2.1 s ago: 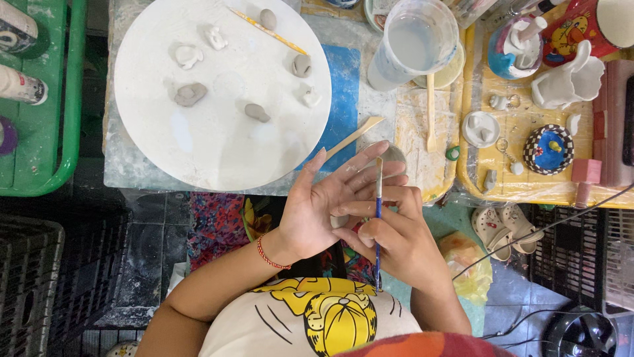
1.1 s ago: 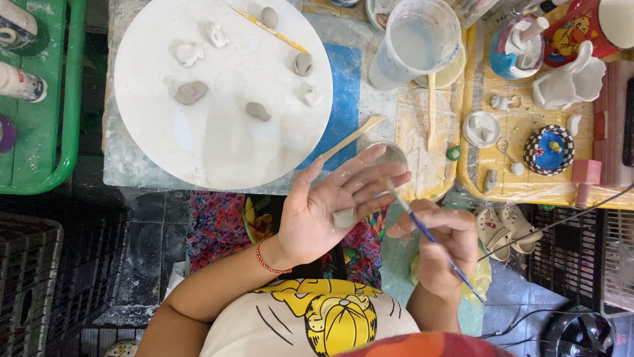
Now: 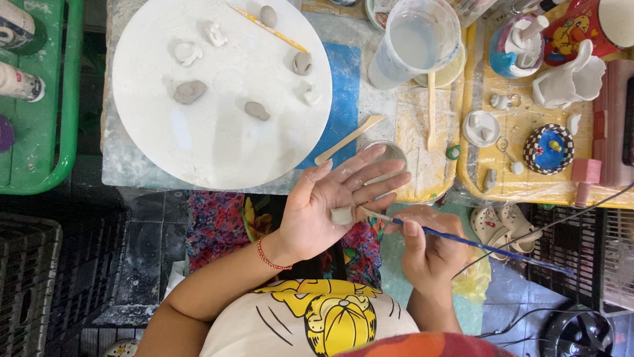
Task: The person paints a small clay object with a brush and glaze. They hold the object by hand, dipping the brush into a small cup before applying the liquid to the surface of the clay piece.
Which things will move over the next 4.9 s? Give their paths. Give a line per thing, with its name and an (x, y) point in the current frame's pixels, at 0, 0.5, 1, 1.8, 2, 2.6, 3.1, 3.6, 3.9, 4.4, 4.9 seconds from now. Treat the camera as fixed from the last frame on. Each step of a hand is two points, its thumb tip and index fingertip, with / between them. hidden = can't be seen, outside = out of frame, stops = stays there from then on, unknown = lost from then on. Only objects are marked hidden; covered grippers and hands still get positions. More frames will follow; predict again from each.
small square grey clay piece: (342, 215) (340, 213) (340, 212) (339, 214) (341, 217) (340, 217) (331, 216) (332, 211) (339, 218) (329, 213) (321, 211)
blue-handled paintbrush: (461, 240) (441, 239) (432, 252) (451, 255) (427, 244) (417, 256) (371, 273) (409, 266) (404, 240) (369, 244) (380, 248)
left hand: (325, 161)/(383, 149) (339, 164)/(380, 149) (351, 172)/(375, 148) (348, 171)/(378, 151) (342, 169)/(383, 154) (336, 165)/(382, 157) (315, 160)/(349, 148) (317, 159)/(363, 144) (320, 164)/(377, 144) (310, 157)/(359, 139) (294, 167)/(343, 137)
right hand: (409, 222)/(416, 217) (385, 224)/(388, 222) (377, 236)/(380, 234) (401, 235)/(398, 232) (378, 228)/(384, 227) (395, 237)/(395, 233) (354, 246)/(361, 251) (394, 262)/(392, 242) (351, 244)/(388, 240) (336, 241)/(359, 245) (341, 233)/(369, 239)

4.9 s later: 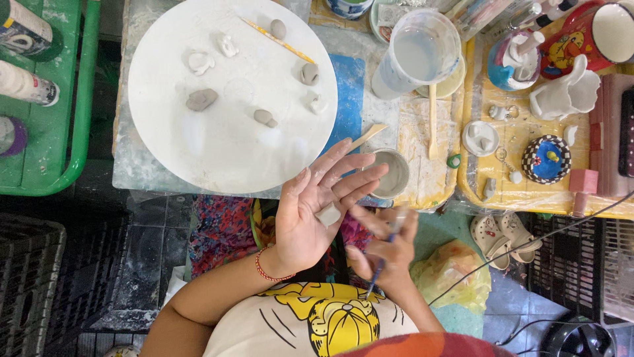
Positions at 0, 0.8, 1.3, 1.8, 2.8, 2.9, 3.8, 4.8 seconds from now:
small square grey clay piece: (328, 215) (356, 221) (362, 228) (362, 218) (357, 205) (349, 197) (356, 206) (374, 245)
blue-handled paintbrush: (384, 253) (410, 244) (425, 254) (423, 254) (416, 240) (433, 220) (400, 177) (400, 177)
left hand: (303, 171)/(350, 143) (317, 195)/(361, 152) (359, 230)/(370, 220) (359, 230)/(365, 211) (356, 211)/(362, 203) (349, 208)/(358, 193) (362, 220)/(363, 197) (369, 255)/(382, 236)
right hand: (345, 238)/(373, 244) (351, 235)/(397, 240) (356, 239)/(403, 249) (359, 226)/(402, 249) (354, 236)/(395, 236) (377, 211)/(405, 197) (402, 175)/(401, 152) (396, 246)/(357, 224)

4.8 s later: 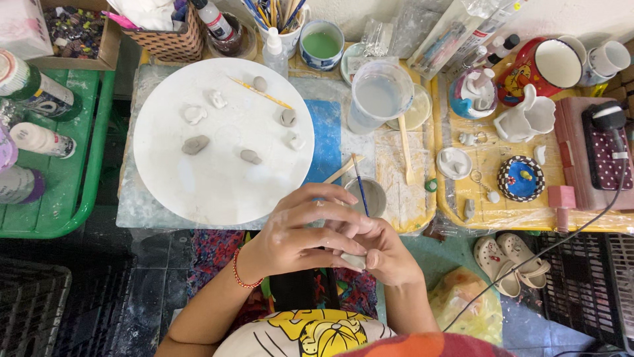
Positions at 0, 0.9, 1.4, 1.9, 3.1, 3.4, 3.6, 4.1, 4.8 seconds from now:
small square grey clay piece: (355, 261) (363, 238) (363, 232) (363, 228) (371, 241) (371, 246) (371, 247) (371, 252) (372, 261)
left hand: (348, 268)/(356, 248) (360, 249)/(361, 228) (363, 245)/(363, 224) (360, 241)/(364, 217) (363, 246)/(374, 249) (361, 247)/(373, 261) (361, 248)/(376, 261) (364, 255)/(384, 256) (367, 259)/(381, 258)
right hand: (375, 261)/(343, 246) (379, 247)/(348, 237) (380, 232)/(346, 231) (382, 227)/(344, 225) (363, 253)/(375, 220) (366, 257)/(370, 229) (367, 259)/(369, 230) (362, 265)/(370, 239) (365, 273)/(373, 246)

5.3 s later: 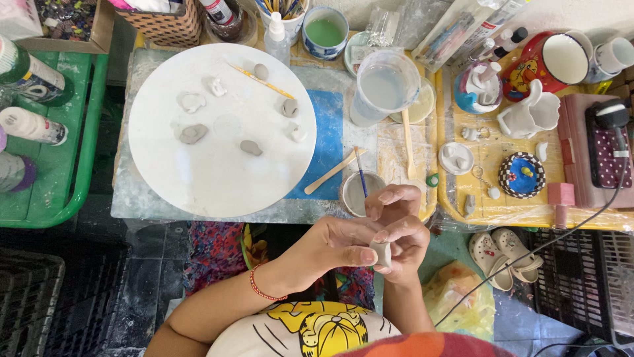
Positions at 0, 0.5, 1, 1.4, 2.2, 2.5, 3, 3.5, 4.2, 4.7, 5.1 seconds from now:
small square grey clay piece: (381, 254) (379, 258) (378, 252) (376, 253) (380, 232) (380, 235) (382, 250) (370, 262) (372, 276) (365, 246) (369, 241)
left hand: (369, 258)/(385, 259) (373, 259)/(386, 264) (368, 249)/(379, 259) (370, 256)/(384, 256) (363, 240)/(386, 241) (372, 252)/(385, 239) (370, 275)/(350, 221) (366, 278)/(373, 249) (369, 290)/(376, 268) (366, 255)/(367, 235) (364, 249)/(370, 234)
right hand: (374, 272)/(378, 242) (373, 272)/(378, 244) (366, 265)/(375, 236) (369, 268)/(375, 239) (390, 243)/(364, 225) (390, 246)/(364, 229) (396, 256)/(369, 247) (386, 263)/(362, 250) (388, 280)/(342, 234) (370, 259)/(368, 235) (360, 256)/(364, 234)

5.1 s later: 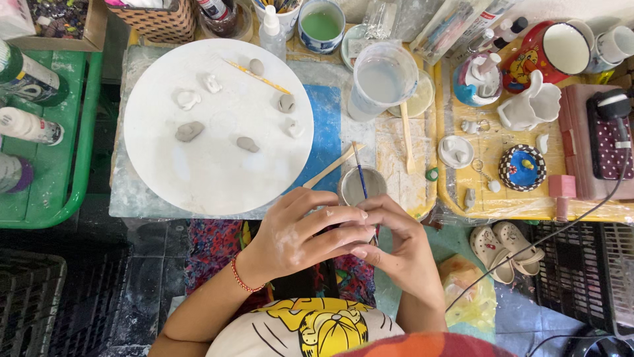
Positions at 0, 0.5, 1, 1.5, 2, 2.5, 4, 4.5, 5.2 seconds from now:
small square grey clay piece: (365, 238) (361, 234) (357, 230) (355, 234) (355, 236) (354, 225) (364, 217) (357, 209) (351, 204)
left hand: (360, 246)/(366, 231) (358, 248)/(364, 229) (355, 249)/(355, 221) (354, 246)/(360, 223) (355, 249)/(360, 226) (348, 234)/(358, 215) (362, 230)/(370, 211) (358, 223)/(361, 208) (354, 213)/(355, 206)
right hand: (356, 253)/(360, 231) (349, 246)/(353, 235) (345, 255)/(346, 230) (356, 244)/(359, 235) (358, 249)/(360, 233) (351, 242)/(363, 224) (364, 230)/(368, 221) (362, 217)/(370, 201) (359, 214)/(362, 203)

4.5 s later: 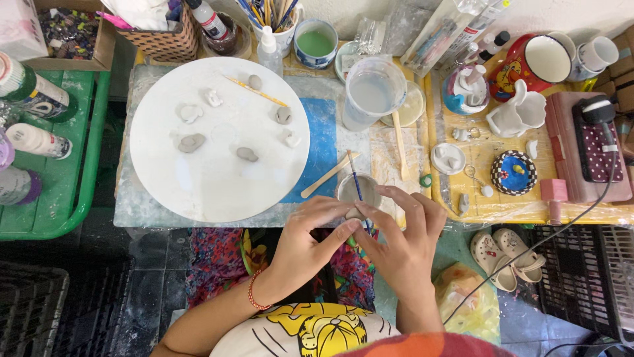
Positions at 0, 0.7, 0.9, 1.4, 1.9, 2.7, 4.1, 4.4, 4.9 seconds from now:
small square grey clay piece: (354, 214) (348, 210) (346, 210) (345, 207) (350, 206) (345, 231) (348, 219) (349, 226) hidden
left hand: (355, 227)/(358, 213) (351, 219)/(352, 211) (350, 220)/(351, 215) (352, 216)/(349, 213) (354, 225)/(358, 215) (336, 235)/(363, 223) (345, 222)/(363, 221) (351, 236)/(359, 233) (340, 227)/(344, 228)
right hand: (359, 222)/(366, 206) (356, 220)/(359, 208) (355, 221)/(352, 206) (354, 216)/(354, 198) (360, 218)/(357, 197) (350, 241)/(352, 220) (343, 239)/(363, 197) (348, 235)/(354, 214) (344, 234)/(341, 211)

